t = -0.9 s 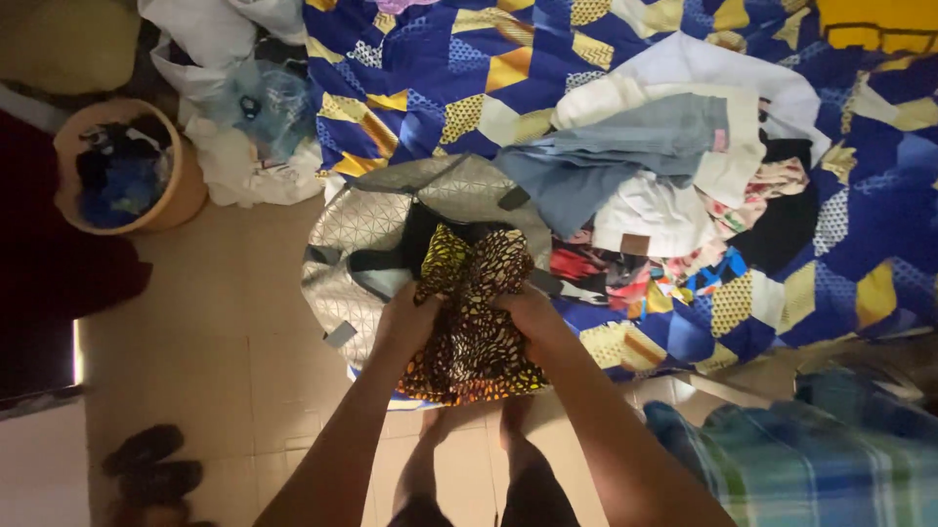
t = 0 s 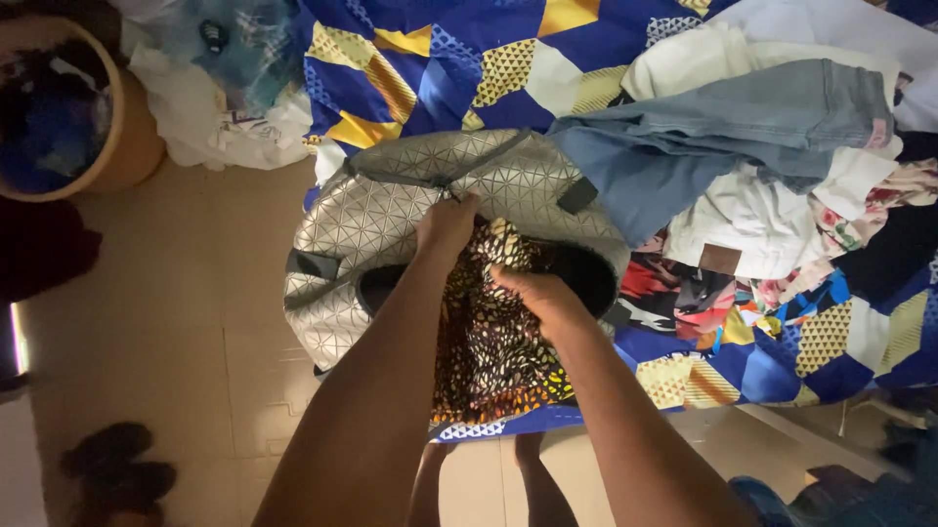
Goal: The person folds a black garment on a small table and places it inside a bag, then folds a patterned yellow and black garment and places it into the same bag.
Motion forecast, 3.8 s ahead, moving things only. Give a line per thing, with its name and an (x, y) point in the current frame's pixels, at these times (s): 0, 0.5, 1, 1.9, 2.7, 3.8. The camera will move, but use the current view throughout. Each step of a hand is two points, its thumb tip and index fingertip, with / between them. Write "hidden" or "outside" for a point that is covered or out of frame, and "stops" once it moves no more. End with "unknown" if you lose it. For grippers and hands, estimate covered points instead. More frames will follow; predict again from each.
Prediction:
yellow and black patterned garment: (495, 329) (492, 305) (492, 245) (474, 237) (489, 233) (494, 262)
silver geometric-patterned bag: (447, 275) (452, 286) (428, 277) (423, 285) (419, 290) (452, 323)
left hand: (474, 190)/(460, 213) (481, 172)/(467, 164) (478, 233)/(464, 190) (493, 227)/(487, 187) (512, 239)/(508, 192) (479, 289)/(464, 259)
right hand: (500, 279)/(501, 282) (487, 248)/(491, 238) (500, 191)/(504, 181) (491, 210)/(503, 178) (513, 177)/(502, 158) (569, 288)/(541, 267)

